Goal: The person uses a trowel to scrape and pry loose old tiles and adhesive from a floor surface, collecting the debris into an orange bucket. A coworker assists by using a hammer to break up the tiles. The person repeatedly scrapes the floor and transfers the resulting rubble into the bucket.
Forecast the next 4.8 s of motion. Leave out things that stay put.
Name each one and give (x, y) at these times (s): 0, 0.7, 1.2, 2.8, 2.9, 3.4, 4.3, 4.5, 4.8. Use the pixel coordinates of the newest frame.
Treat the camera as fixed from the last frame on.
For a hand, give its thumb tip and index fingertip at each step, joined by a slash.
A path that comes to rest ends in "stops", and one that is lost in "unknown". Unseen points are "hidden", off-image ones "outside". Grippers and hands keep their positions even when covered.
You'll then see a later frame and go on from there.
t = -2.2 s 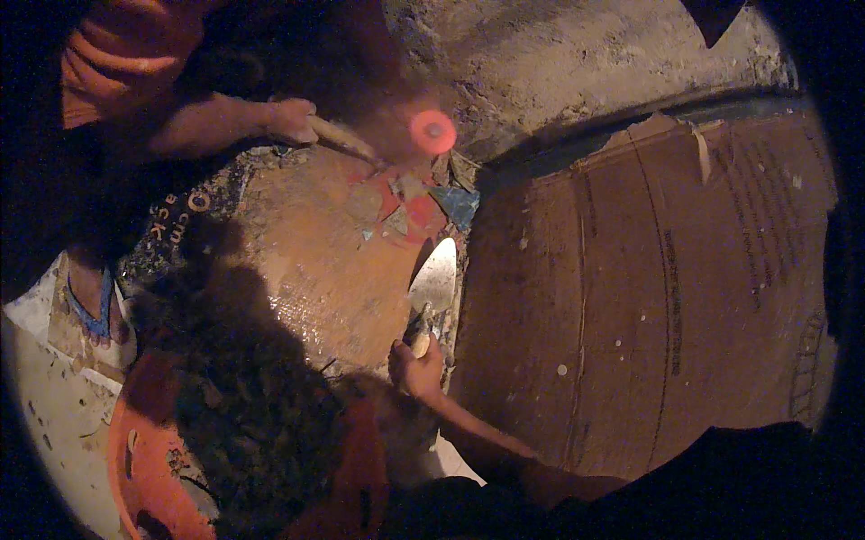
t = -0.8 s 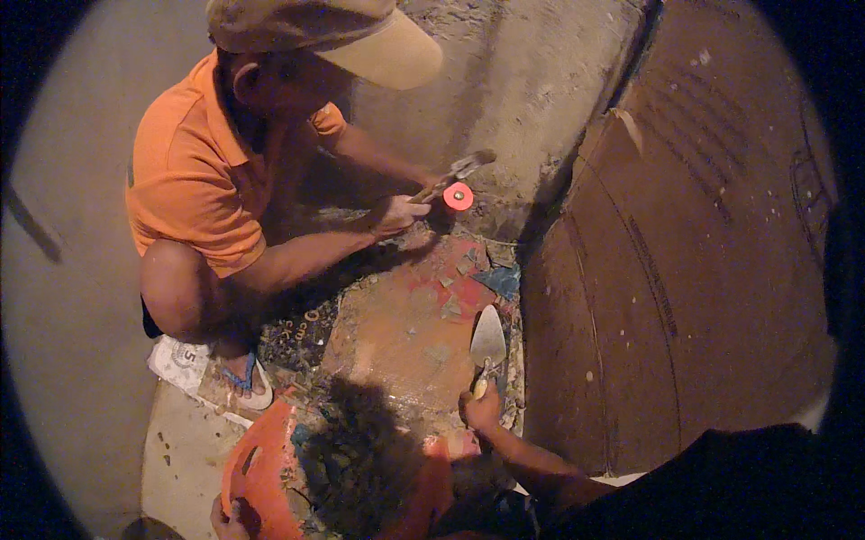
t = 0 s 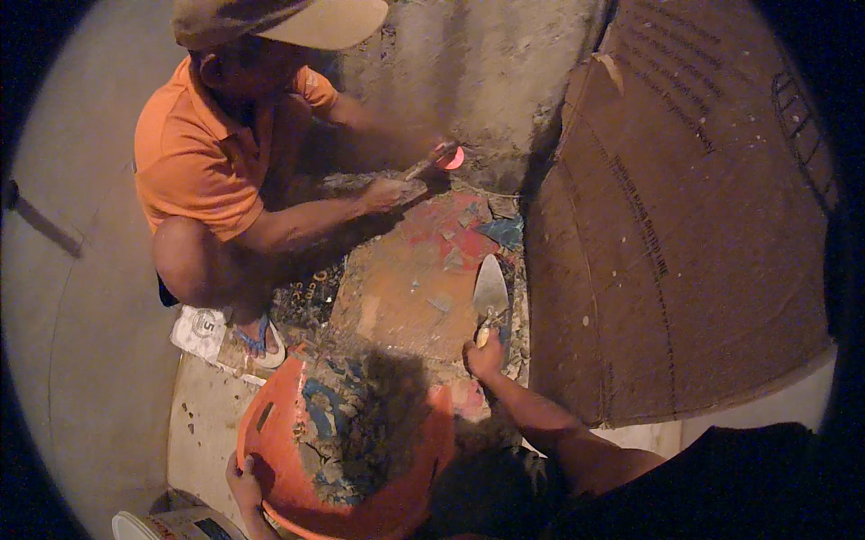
metal trowel with wooden handle: (489, 302) (521, 240) (516, 224) (476, 237) (471, 243) (505, 206) (455, 199) (456, 189) (433, 210)
large triangular blue tile shard: (504, 234) (504, 234) (504, 234) (469, 272) (470, 278) (462, 274) stops
broken tile and mortar rubble: (453, 239) (453, 239) (453, 239) (439, 245) (428, 253) (421, 254) (421, 254) (421, 254) (413, 250)
left hand: (249, 458)/(247, 452) (248, 459)/(248, 453) (245, 463)/(245, 457) (250, 465)/(247, 456) (250, 465)/(245, 454) (250, 464)/(245, 454) (248, 476)/(243, 470) (247, 472)/(242, 466) (246, 478)/(238, 472)
right hand: (469, 342)/(487, 331) (502, 263)/(517, 257) (514, 250)/(519, 247) (493, 270)/(492, 253) (494, 273)/(492, 254) (510, 235)/(516, 225) (485, 219)/(481, 199) (479, 214)/(481, 202) (458, 223)/(451, 206)

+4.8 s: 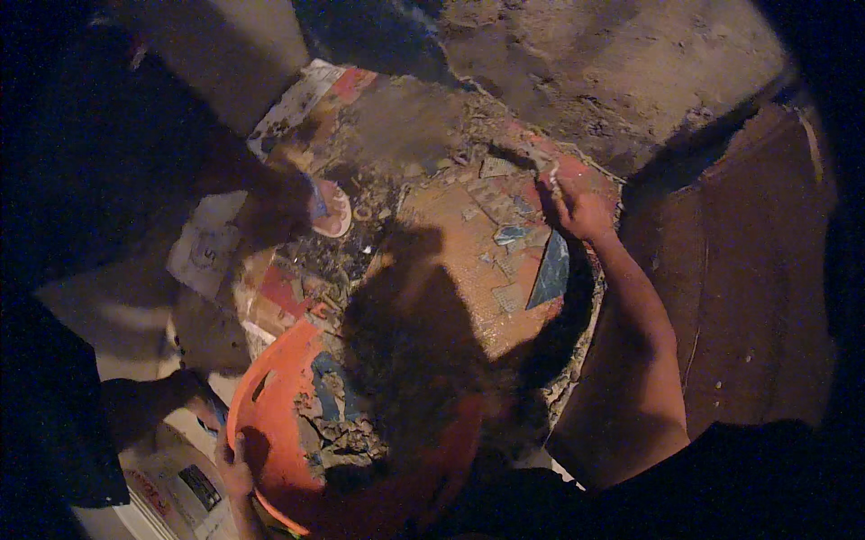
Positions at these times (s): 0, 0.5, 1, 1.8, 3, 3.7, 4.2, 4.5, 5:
metal trowel with wooden handle: (534, 165) (511, 150) (497, 196) (440, 199) (615, 232) (573, 233) (472, 291) (480, 285) (487, 255)
orange plastic basin: (354, 424) (365, 422) (354, 389) (343, 353) (348, 362) (363, 346) (359, 345) (355, 353) (349, 352)
large triangular blue tile shard: (550, 274) (550, 274) (550, 274) (550, 274) (550, 274) (535, 229) (432, 236) (442, 236) (443, 213)
broken tile and mortar rubble: (496, 209) (479, 198) (479, 119) stops
left hand: (238, 438)/(229, 426) (246, 430)/(242, 418) (248, 408)/(239, 399) (250, 383)/(240, 379) (211, 351)/(205, 337) (225, 335)/(216, 316) (227, 338)/(212, 316) (220, 331)/(204, 314) (464, 225)/(427, 177)
right hand: (560, 194)/(558, 168) (536, 193)/(542, 177) (493, 221)/(502, 206) (442, 243)/(459, 236) (590, 260)/(602, 264) (567, 272)/(573, 268) (487, 325)/(491, 310) (497, 307)/(503, 311) (521, 271)/(527, 275)

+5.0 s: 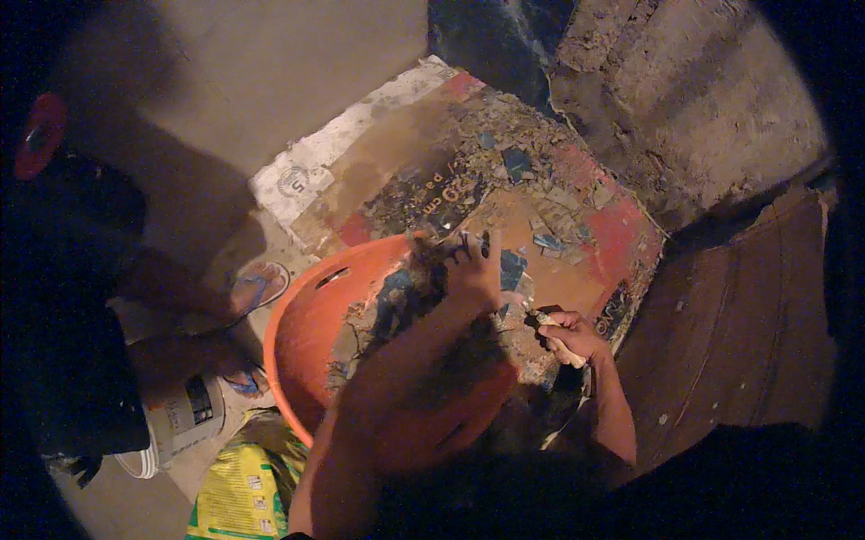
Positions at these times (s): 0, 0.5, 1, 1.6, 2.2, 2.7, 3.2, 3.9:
metal trowel with wooden handle: (527, 310) (577, 241) (591, 217) (564, 153) (548, 140) (570, 203) (559, 224) (622, 263)
orange plastic basin: (389, 354) (389, 354) (389, 354) (394, 353) (393, 359) (394, 358) (389, 360) (421, 348)
large triangular blue tile shard: (503, 269) (401, 288) (385, 363) (385, 363) (385, 363) (385, 363) hidden hidden
broken tile and mortar rubble: (543, 202) (543, 202) (542, 201) (527, 190) (515, 198) (520, 237) (525, 250) (548, 248)
left hand: (516, 284)/(499, 238) (448, 340)/(442, 288) (353, 284)/(330, 252) (335, 282)/(330, 259) (333, 282)/(330, 260) (335, 283)/(329, 265) (336, 278)/(328, 263) (357, 282)/(356, 279)
right hand: (549, 330)/(553, 335) (583, 285)/(588, 266) (596, 257)/(602, 249) (592, 188)/(590, 173) (569, 175)/(563, 159) (601, 230)/(587, 210) (601, 261)/(602, 247) (598, 290)/(606, 276)

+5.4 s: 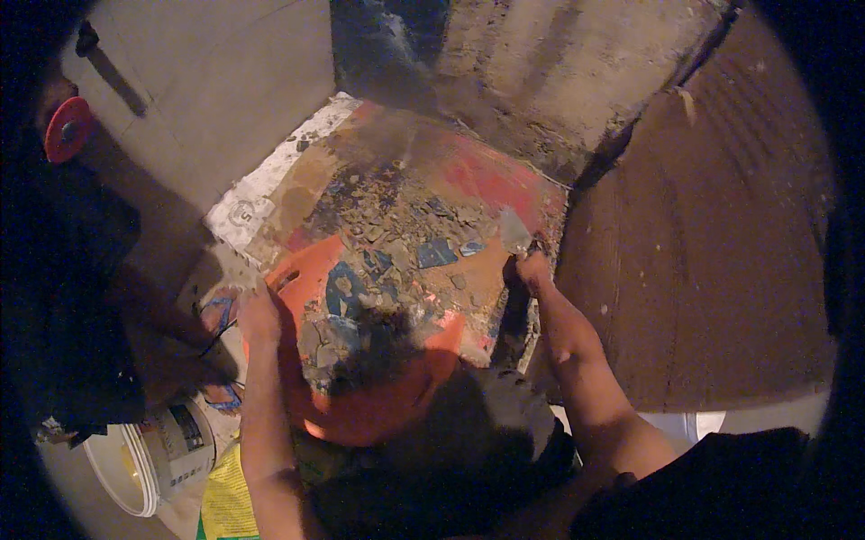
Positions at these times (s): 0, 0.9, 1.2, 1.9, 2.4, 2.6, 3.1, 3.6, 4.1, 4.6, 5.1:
metal trowel with wooden handle: (518, 236) (414, 254) (410, 242) (439, 218) (409, 244) (406, 256) (400, 214) (393, 254) (485, 226) (426, 259) (439, 229)
broken tile and mortar rubble: (412, 236) (397, 264) (383, 272) (394, 255) (385, 283) (385, 291) (387, 271) (384, 286) (399, 275) (391, 273) (373, 268)
left hand: (262, 299)/(256, 281) (255, 304)/(251, 291) (255, 301)/(252, 287) (254, 312)/(248, 293) (251, 315)/(246, 294) (254, 313)/(248, 293) (251, 313)/(246, 292) (250, 315)/(245, 293) (253, 312)/(249, 289) (256, 302)/(252, 284) (258, 302)/(254, 288)
right hand: (516, 254)/(524, 259) (451, 276)/(452, 267) (444, 264)/(445, 245) (462, 231)/(464, 230) (442, 260)/(446, 256) (441, 264)/(447, 254) (428, 223)/(429, 222) (428, 258)/(432, 249) (497, 247)/(497, 239) (453, 280)/(455, 275) (465, 252)/(468, 237)

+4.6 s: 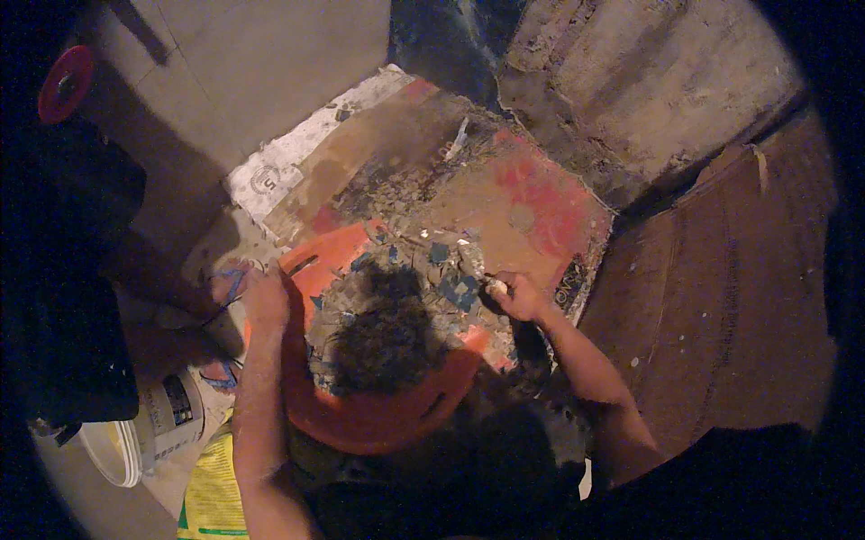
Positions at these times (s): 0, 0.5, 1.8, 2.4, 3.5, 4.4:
metal trowel with wooden handle: (466, 263) (486, 234) (495, 194) (510, 196) (420, 242) (549, 187)
orange plastic basin: (376, 340) (373, 341) (369, 340) (375, 342) (370, 357) (372, 363)
broken tile and mortar rubble: (426, 273) (410, 269) (410, 269) (410, 269) (392, 271) (387, 283)
left hand: (274, 279)/(272, 258) (275, 280)/(273, 263) (270, 283)/(270, 262) (269, 297)/(269, 267) (252, 339)/(246, 323) (266, 344)/(254, 308)
right hand: (491, 292)/(493, 286) (509, 265)/(515, 249) (510, 228)/(510, 217) (523, 218)/(526, 215) (446, 258)/(435, 250) (556, 203)/(561, 192)

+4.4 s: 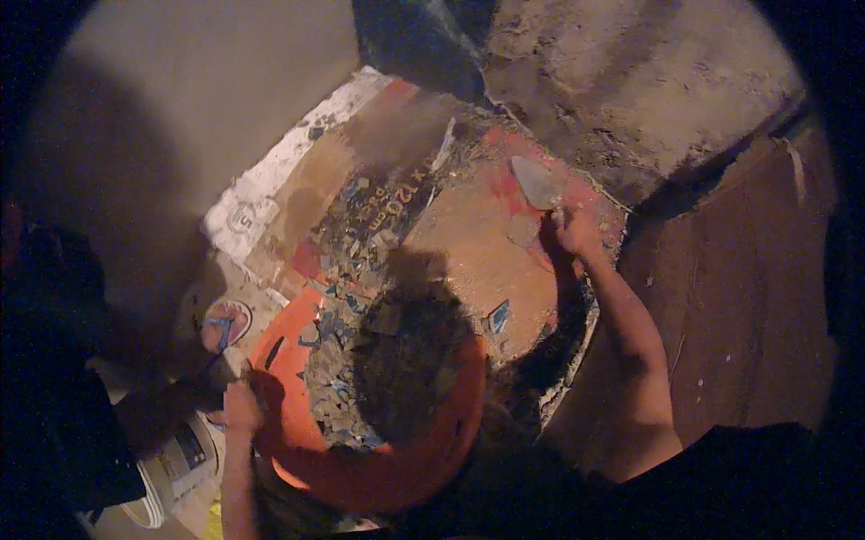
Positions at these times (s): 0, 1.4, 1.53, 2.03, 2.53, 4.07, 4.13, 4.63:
metal trowel with wooden handle: (543, 192) (394, 211) (363, 204) (352, 250) (404, 324) (476, 247) (487, 246) (499, 267)
orange plastic basin: (368, 398) (374, 388) (370, 394) (371, 411) (365, 414) stops
broken tile and mortar rubble: (383, 331) (383, 331) (383, 331) (360, 326) (369, 367) (376, 377) stops
left hand: (259, 391)/(242, 356) (257, 393)/(243, 362) (258, 400)/(240, 364) (262, 424)/(249, 399) (252, 416)/(244, 402) (265, 340)/(251, 327) (256, 342)/(241, 330) (283, 353)/(283, 361)
right hand: (553, 211)/(557, 197) (426, 217)/(429, 205) (396, 211)/(399, 202) (397, 248)/(395, 236) (455, 326)/(444, 310) (496, 289)/(499, 267) (504, 278)/(509, 259) (469, 400)/(475, 408)

